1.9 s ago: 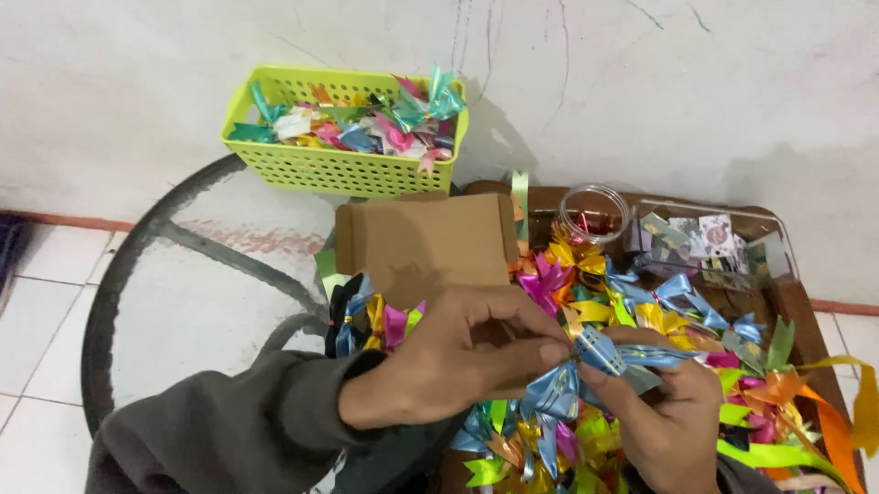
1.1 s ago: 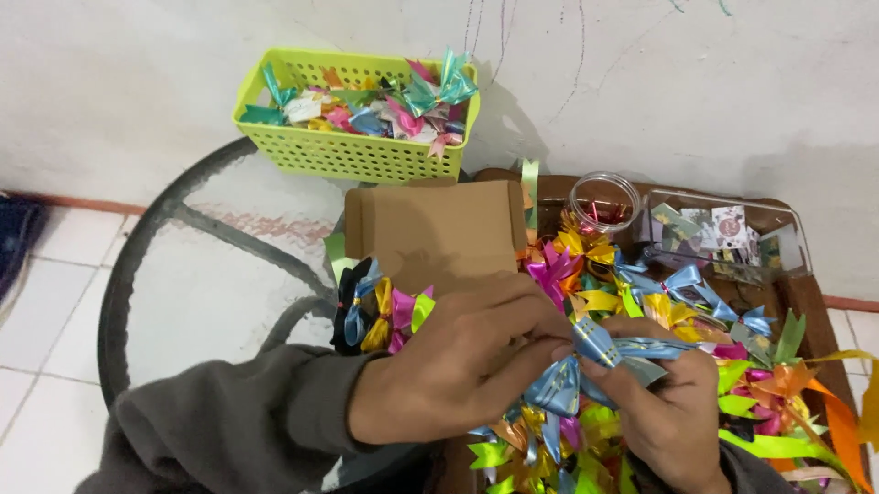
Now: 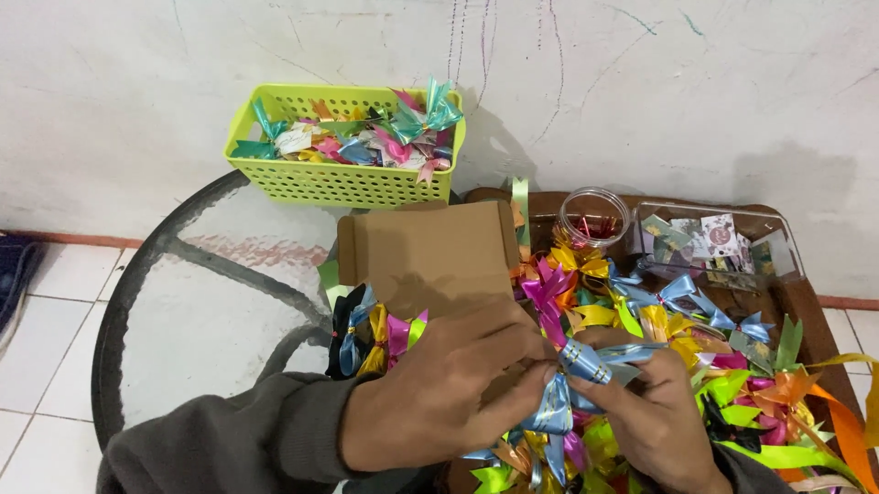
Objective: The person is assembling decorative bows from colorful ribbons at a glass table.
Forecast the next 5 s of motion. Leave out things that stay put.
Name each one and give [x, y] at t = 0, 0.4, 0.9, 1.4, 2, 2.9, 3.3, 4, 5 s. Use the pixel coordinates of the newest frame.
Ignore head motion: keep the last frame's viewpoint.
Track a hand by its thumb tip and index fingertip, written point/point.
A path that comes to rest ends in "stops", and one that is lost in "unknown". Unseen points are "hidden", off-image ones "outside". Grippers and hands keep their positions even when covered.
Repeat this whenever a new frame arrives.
light blue ribbon bow with paper tag: [574, 376] [578, 376] [574, 379] [575, 378] [566, 376] [559, 346] [558, 344] [572, 347] [584, 348]
left hand: [551, 375]/[555, 362] [553, 372]/[556, 370] [552, 381]/[558, 363] [550, 382]/[559, 359] [545, 379]/[542, 369] [559, 353]/[516, 364] [552, 348]/[515, 359] [503, 321]/[554, 283] [553, 368]/[551, 345]
right hand: [577, 373]/[569, 356] [582, 369]/[576, 360] [583, 371]/[573, 360] [584, 369]/[578, 352] [572, 368]/[566, 350] [580, 358]/[576, 341] [593, 360]/[586, 337] [639, 386]/[618, 361] [617, 373]/[599, 346]

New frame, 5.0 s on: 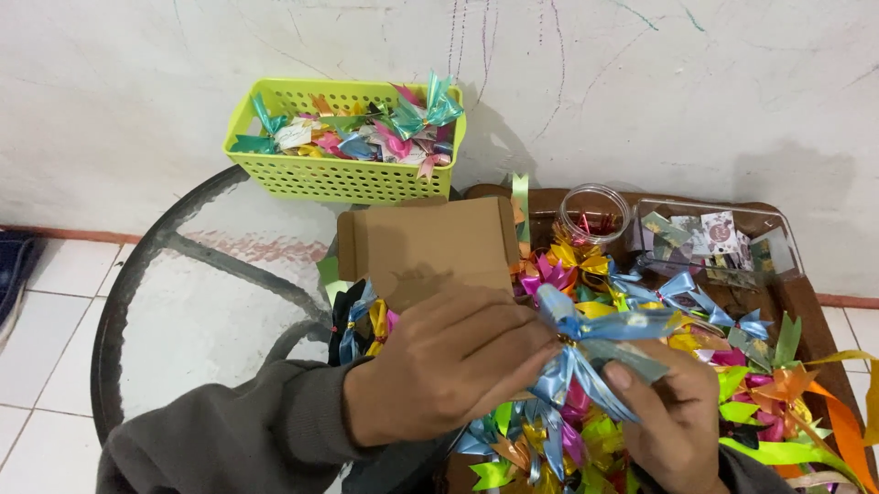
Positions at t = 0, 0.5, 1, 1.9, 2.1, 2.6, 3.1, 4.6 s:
light blue ribbon bow with paper tag: [584, 343] [577, 356] [575, 357] [582, 351] [578, 352] [580, 360] [578, 363] [581, 373]
left hand: [552, 362]/[551, 340] [558, 372]/[543, 351] [560, 397]/[554, 363] [564, 390]/[563, 358] [566, 387]/[561, 360] [560, 365]/[553, 359] [559, 368]/[544, 362] [566, 361]/[566, 353]
right hand: [616, 368]/[598, 342] [601, 398]/[596, 340] [579, 369]/[573, 340] [584, 361]/[578, 331] [585, 363]/[577, 338] [585, 368]/[579, 336] [584, 368]/[577, 343] [584, 370]/[572, 356]

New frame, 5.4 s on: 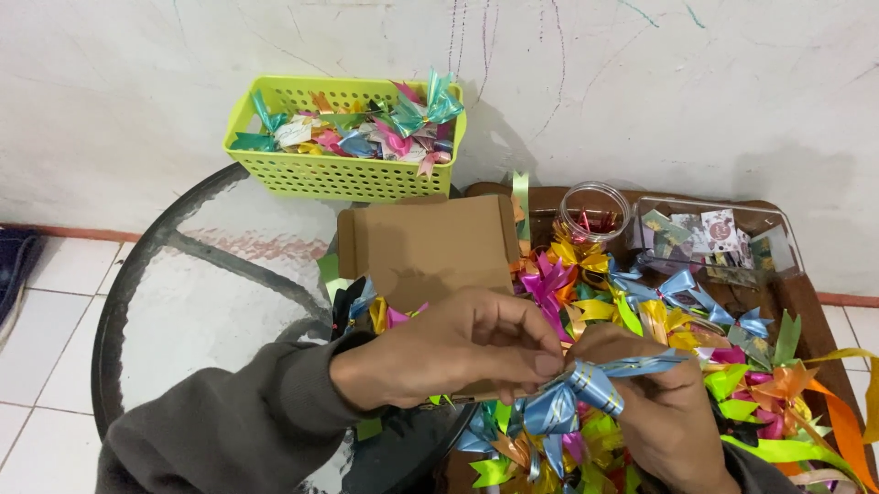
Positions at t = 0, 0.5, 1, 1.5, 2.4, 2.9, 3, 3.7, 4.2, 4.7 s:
light blue ribbon bow with paper tag: [578, 388] [578, 385] [586, 362] [588, 346] [607, 354] [606, 345] [616, 334] [605, 341] [597, 345] [594, 352]
left hand: [549, 368]/[567, 361] [555, 362]/[567, 361] [561, 348]/[554, 357] [560, 346]/[553, 350] [572, 371]/[572, 324] [566, 358]/[548, 346] [559, 356]/[551, 341] [550, 342]/[556, 314] [553, 344]/[569, 303] [555, 348]/[578, 320]
right hand: [591, 374]/[575, 369] [598, 370]/[581, 362] [591, 365]/[599, 328] [588, 351]/[618, 333] [602, 366]/[587, 347] [601, 350]/[589, 333] [618, 338]/[608, 313] [613, 347]/[606, 314] [601, 349]/[600, 325] [597, 356]/[599, 332]

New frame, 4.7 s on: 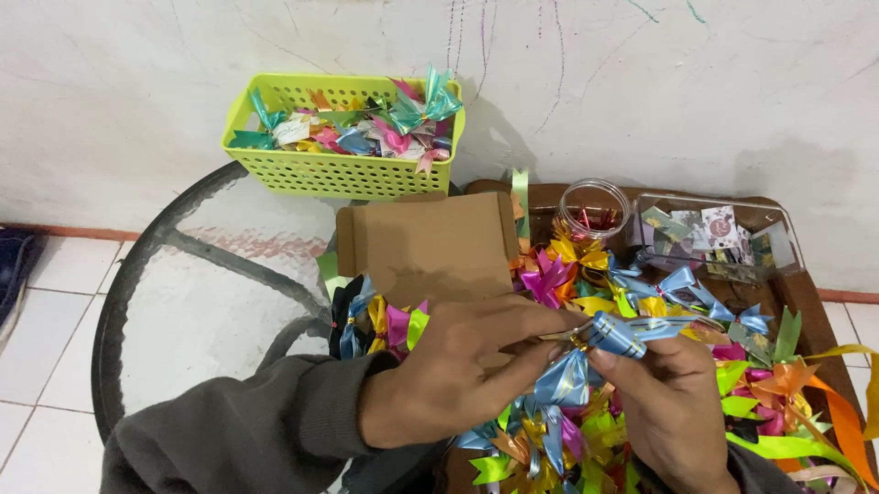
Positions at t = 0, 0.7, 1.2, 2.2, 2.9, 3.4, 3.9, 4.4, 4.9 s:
light blue ribbon bow with paper tag: [593, 349] [598, 343] [593, 348] [578, 345] [591, 347] [612, 358] [592, 362] [587, 359] [588, 353]
left hand: [553, 345]/[577, 317] [561, 356]/[582, 323] [565, 380]/[565, 289] [553, 374]/[557, 337] [563, 382]/[568, 341] [558, 383]/[573, 353] [559, 339]/[568, 340] [555, 342]/[570, 332] [559, 357]/[564, 325]
right hand: [596, 353]/[598, 329] [595, 341]/[603, 300] [588, 348]/[587, 336] [579, 354]/[578, 328] [589, 351]/[585, 341] [577, 360]/[577, 337] [573, 360]/[571, 342] [565, 361]/[570, 357] [570, 358]/[583, 370]

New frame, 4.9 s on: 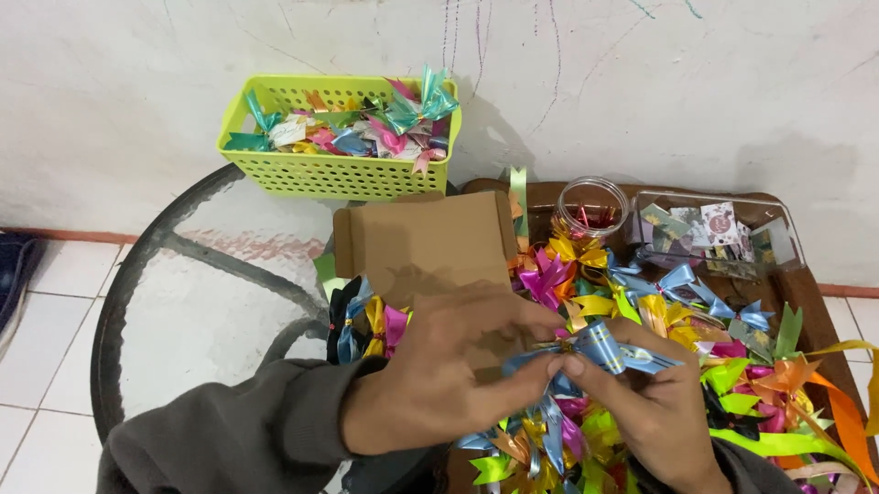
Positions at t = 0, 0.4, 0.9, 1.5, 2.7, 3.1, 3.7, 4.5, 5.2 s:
light blue ribbon bow with paper tag: [585, 353] [584, 356] [599, 346] [581, 373] [577, 360] [580, 366] [581, 368] [565, 339] [566, 338]
left hand: [555, 358]/[560, 326] [559, 361]/[560, 354] [565, 388]/[571, 361] [558, 357]/[559, 365] [549, 353]/[552, 349] [552, 359]/[558, 354] [561, 363]/[554, 368] [546, 338]/[544, 334] [543, 338]/[546, 333]
right hand: [568, 358]/[581, 369] [565, 364]/[572, 368] [575, 361]/[571, 343] [562, 376]/[567, 365] [565, 368]/[564, 352] [564, 374]/[572, 363] [562, 374]/[559, 361] [581, 366]/[578, 334] [599, 360]/[597, 325]

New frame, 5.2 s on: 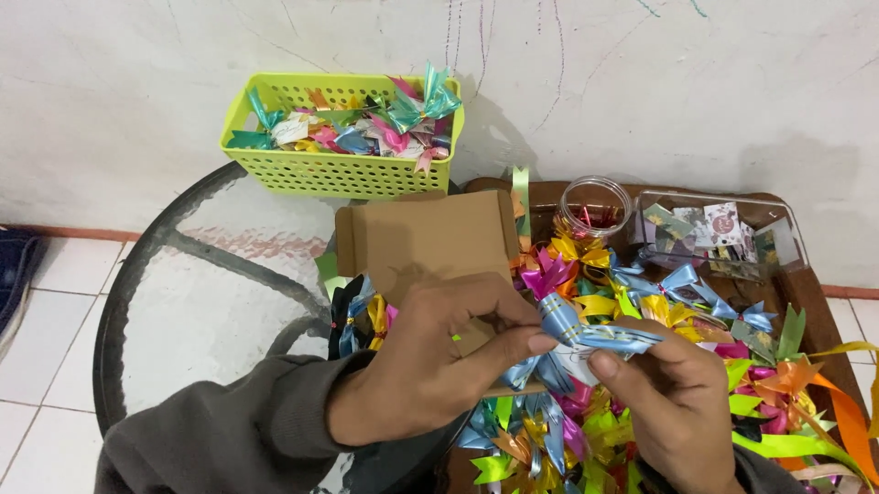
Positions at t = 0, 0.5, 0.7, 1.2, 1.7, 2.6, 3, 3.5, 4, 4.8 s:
light blue ribbon bow with paper tag: [569, 339] [576, 330] [577, 328] [571, 377] [484, 332] [441, 372] [432, 362] [436, 376] [437, 393] [424, 400]
left hand: [546, 339]/[549, 334] [553, 335]/[563, 324] [531, 320]/[551, 314] [554, 389]/[563, 373] [460, 326]/[481, 315] [419, 374]/[442, 374] [399, 352]/[432, 358] [419, 365]/[443, 366] [434, 481]/[439, 394] [433, 465]/[467, 384]
right hand: [601, 360]/[600, 325] [606, 342]/[604, 317] [611, 342]/[618, 313] [588, 372]/[580, 296] [639, 347]/[612, 282] [690, 425]/[647, 390] [683, 422]/[650, 381] [692, 412]/[658, 378] [698, 397]/[660, 365] [695, 400]/[657, 366]

